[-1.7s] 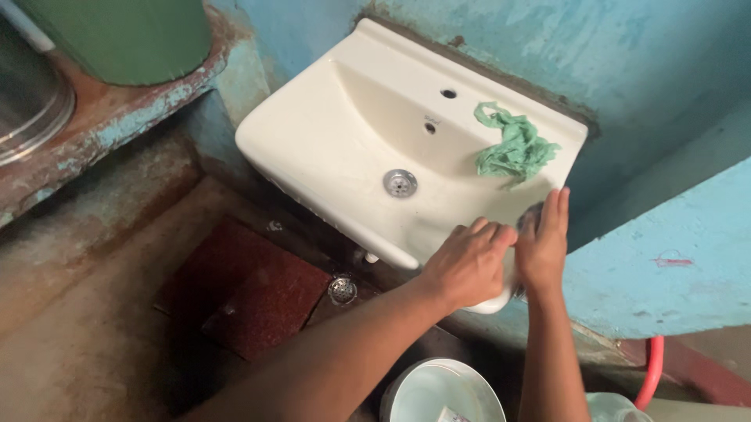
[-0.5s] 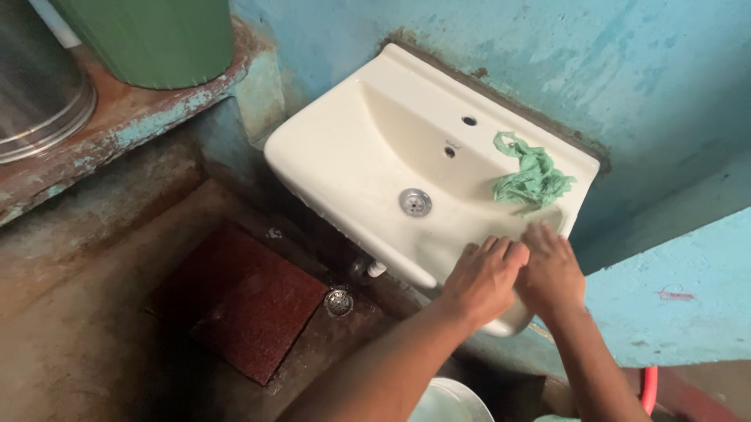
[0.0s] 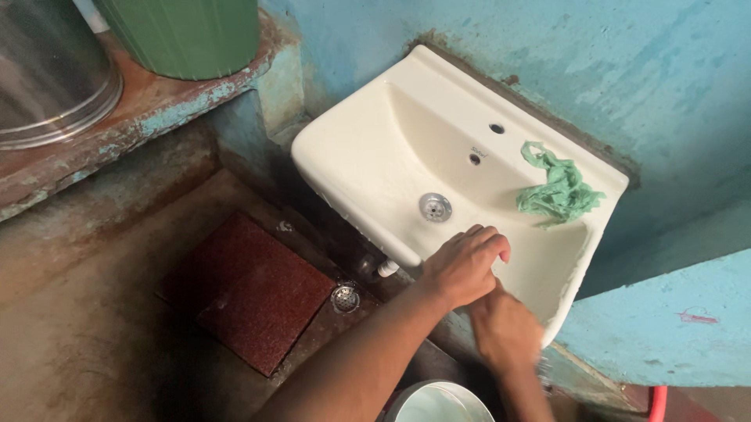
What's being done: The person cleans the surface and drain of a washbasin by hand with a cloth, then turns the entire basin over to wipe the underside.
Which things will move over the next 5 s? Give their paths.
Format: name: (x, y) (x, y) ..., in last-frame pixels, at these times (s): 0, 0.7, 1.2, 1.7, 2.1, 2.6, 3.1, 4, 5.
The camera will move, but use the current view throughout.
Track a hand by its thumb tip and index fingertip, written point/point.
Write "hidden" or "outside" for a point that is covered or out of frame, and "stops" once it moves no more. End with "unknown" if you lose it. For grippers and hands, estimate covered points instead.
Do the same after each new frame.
steel wool scrubber: (542, 370) hidden hidden hidden (443, 315) (451, 312) (498, 345) (469, 313) (453, 325)
left hand: (484, 263)/(500, 256) (458, 238)/(459, 234) (440, 221)/(445, 220) (451, 222)/(452, 220) (471, 253)/(467, 251) (465, 269)/(451, 265) (499, 310)/(504, 293) (483, 263)/(470, 268) (422, 204)/(435, 203)
right hand: (485, 303)/(496, 297) (482, 273)/(482, 289) (449, 259)/(451, 271) (444, 261)/(444, 272) (469, 271)/(483, 262) (505, 285)/(516, 264) (538, 299)/(555, 279) (524, 296)/(539, 280) (475, 255)/(477, 274)

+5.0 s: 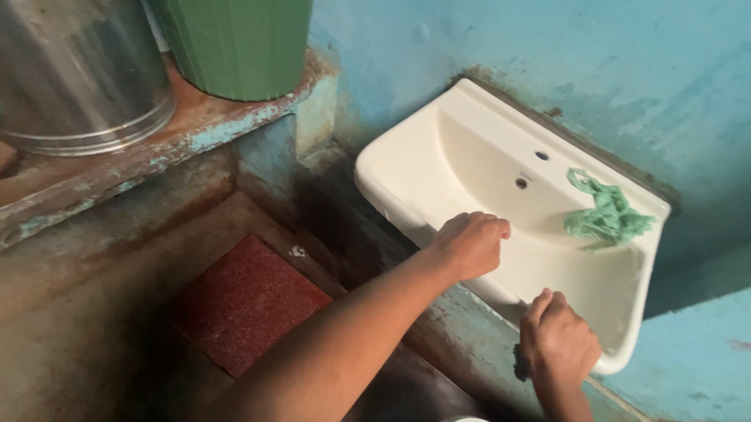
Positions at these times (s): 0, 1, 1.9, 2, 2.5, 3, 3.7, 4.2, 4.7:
steel wool scrubber: (522, 361) (489, 319) (456, 296) (452, 294) (434, 282) hidden hidden hidden hidden
left hand: (491, 237)/(501, 237) (483, 232)/(490, 228) (455, 192)/(461, 191) (447, 190)/(451, 188) (419, 191)/(427, 186) (417, 185)/(424, 180) (398, 166)/(402, 160) (393, 173)/(397, 167) (405, 178)/(408, 176)
right hand: (544, 290)/(542, 308) (497, 271)/(501, 274) (424, 229)/(445, 229) (418, 206)/(444, 193) (435, 221)/(445, 241) (405, 224)/(421, 229) (385, 208)/(401, 189) (395, 215)/(402, 219) (415, 220)/(425, 234)

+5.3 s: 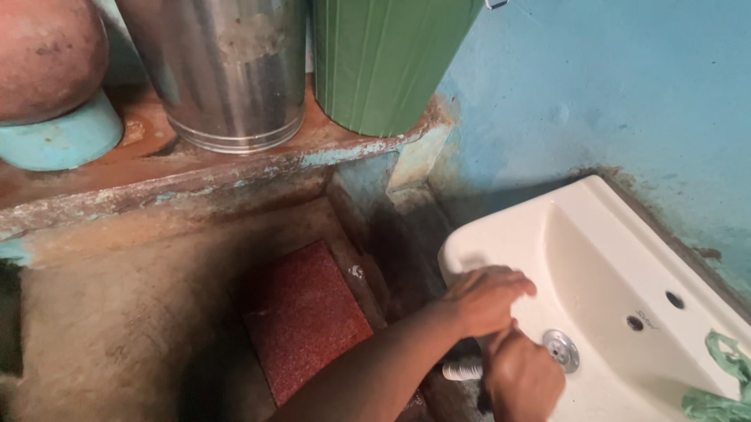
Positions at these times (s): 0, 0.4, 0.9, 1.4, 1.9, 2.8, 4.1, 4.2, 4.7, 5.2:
steel wool scrubber: (486, 399) outside (520, 378) (551, 418) (492, 333) hidden (630, 399) (636, 408) (575, 368) (552, 325)
left hand: (511, 313)/(530, 292) (497, 290)/(524, 286) (500, 286)/(522, 279) (495, 289)/(519, 287) (492, 301)/(513, 283) (529, 264)/(543, 258) (569, 397)/(584, 380) (567, 394)/(580, 377) (541, 369)/(553, 353) (536, 364)/(556, 350)
right hand: (508, 329)/(511, 357) (531, 365)/(535, 376) (521, 343)/(509, 314) (520, 348)/(518, 345) (499, 346)/(493, 321) (515, 257)/(519, 247) outside/(620, 419) outside (569, 392)/(565, 372) (549, 351)/(549, 328)

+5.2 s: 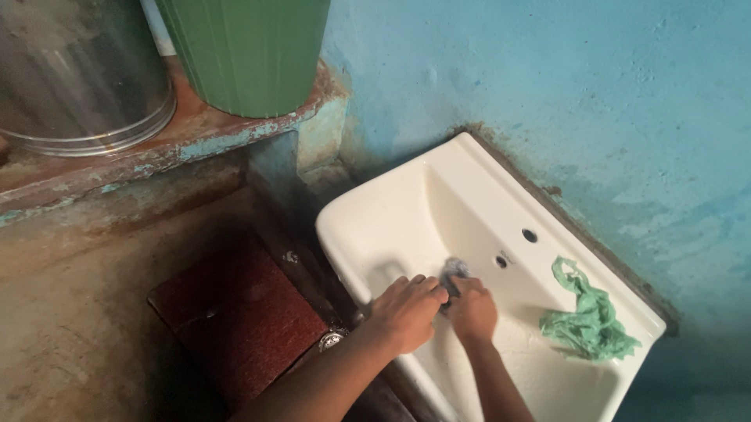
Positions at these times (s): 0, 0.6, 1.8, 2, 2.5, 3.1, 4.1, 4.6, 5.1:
steel wool scrubber: (453, 277) (433, 277) (424, 303) (422, 288) (399, 215) (417, 190) (362, 206) (348, 219) hidden
left hand: (422, 318)/(440, 300) (419, 316)/(435, 298) (397, 268)/(417, 238) (408, 271)/(419, 240) (391, 260)/(417, 229) (393, 247)/(411, 225) (328, 242)/(331, 237) (312, 226)/(315, 221) (305, 224)/(308, 220)
right hand: (453, 301)/(452, 280) (448, 304)/(445, 291) (433, 319)/(427, 296) (417, 298)/(413, 277) (408, 232)/(408, 220) (416, 212)/(417, 194) (377, 231)/(365, 214) (342, 237)/(347, 217) (331, 214)/(335, 203)

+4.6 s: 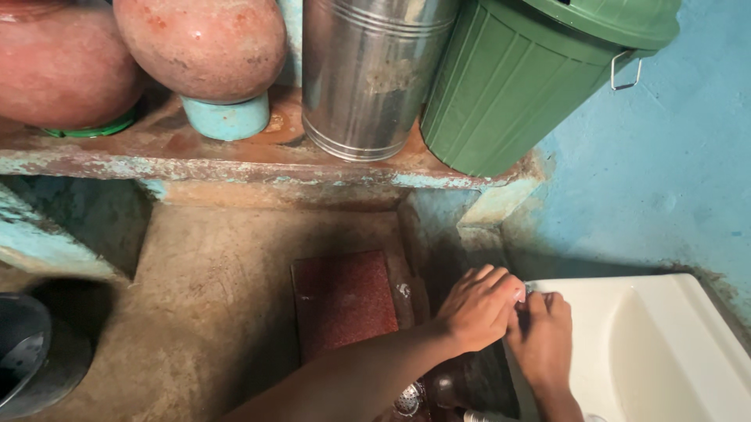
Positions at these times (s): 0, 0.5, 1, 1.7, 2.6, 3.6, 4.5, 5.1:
steel wool scrubber: (524, 300) hidden hidden hidden (509, 313) (541, 337) (562, 362) (559, 342)
left hand: (511, 298)/(516, 295) (506, 293)/(510, 292) (529, 300)/(532, 299) (537, 295)/(532, 270) (505, 303)/(524, 270) (550, 298)/(552, 287) (559, 344)/(560, 340) (556, 337)/(577, 329)
right hand: (511, 313)/(523, 298) (497, 281)/(501, 271) (512, 357)/(505, 317) (492, 305)/(519, 268) (514, 307)/(521, 276) (549, 301)/(548, 275) (580, 343)/(585, 337) (569, 334)/(579, 329)

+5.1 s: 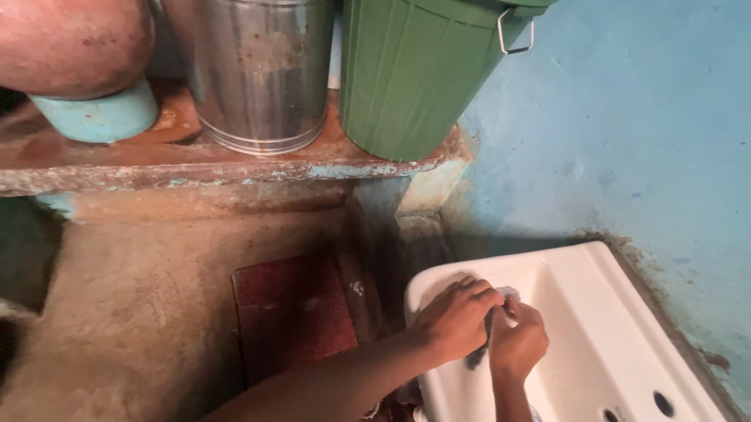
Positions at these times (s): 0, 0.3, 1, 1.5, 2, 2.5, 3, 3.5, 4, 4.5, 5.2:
steel wool scrubber: (490, 322) (490, 325) (474, 353) (455, 391) (478, 421) outside outside outside outside outside outside
left hand: (475, 320)/(495, 310) (471, 316)/(493, 302) (478, 310)/(499, 291) (480, 310)/(502, 299) (497, 335)/(516, 326) (506, 351)/(511, 348) outside/(529, 410) outside outside outside outside
right hand: (499, 314)/(509, 307) (498, 316)/(510, 309) (490, 323)/(499, 311) (464, 356)/(465, 348) (479, 401)/(473, 387) outside outside outside outside outside outside

